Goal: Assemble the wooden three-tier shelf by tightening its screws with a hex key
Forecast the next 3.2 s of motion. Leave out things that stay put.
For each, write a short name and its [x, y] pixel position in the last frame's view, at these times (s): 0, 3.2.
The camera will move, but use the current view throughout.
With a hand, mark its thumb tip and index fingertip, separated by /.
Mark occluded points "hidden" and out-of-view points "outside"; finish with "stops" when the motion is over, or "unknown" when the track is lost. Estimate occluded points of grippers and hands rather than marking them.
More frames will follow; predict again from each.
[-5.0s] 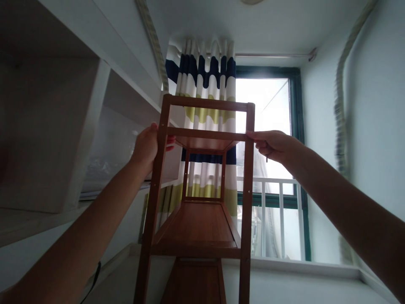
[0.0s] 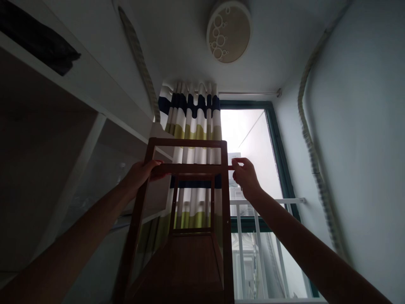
right hand: [232, 160]/[232, 161] [224, 165]/[225, 166]

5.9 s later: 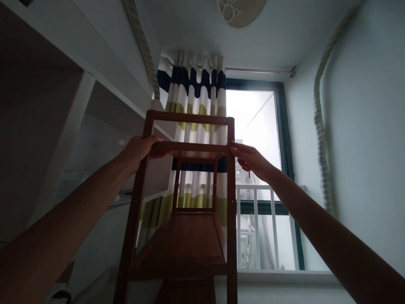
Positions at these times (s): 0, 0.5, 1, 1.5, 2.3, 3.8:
wooden three-tier shelf: hidden [187, 209] [187, 210] [191, 182] [188, 155] [188, 150]
right hand: [229, 149]/[226, 150] [229, 149]/[226, 149] [230, 149]/[227, 148] [233, 149]/[227, 144] [235, 155]/[241, 139] [238, 143]/[233, 141]

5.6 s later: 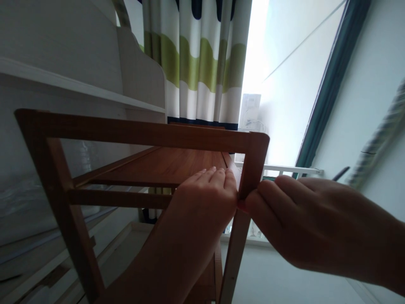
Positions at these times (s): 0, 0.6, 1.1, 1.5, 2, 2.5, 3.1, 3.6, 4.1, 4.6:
black hex key: [340, 175] [312, 161] hidden hidden hidden hidden hidden hidden hidden hidden
left hand: [217, 187]/[229, 181] [224, 182]/[231, 178] [229, 181]/[232, 188] [222, 184]/[230, 192] [224, 182]/[229, 187] [227, 186]/[233, 194] [233, 187]/[232, 190] [230, 183]/[232, 185] stops

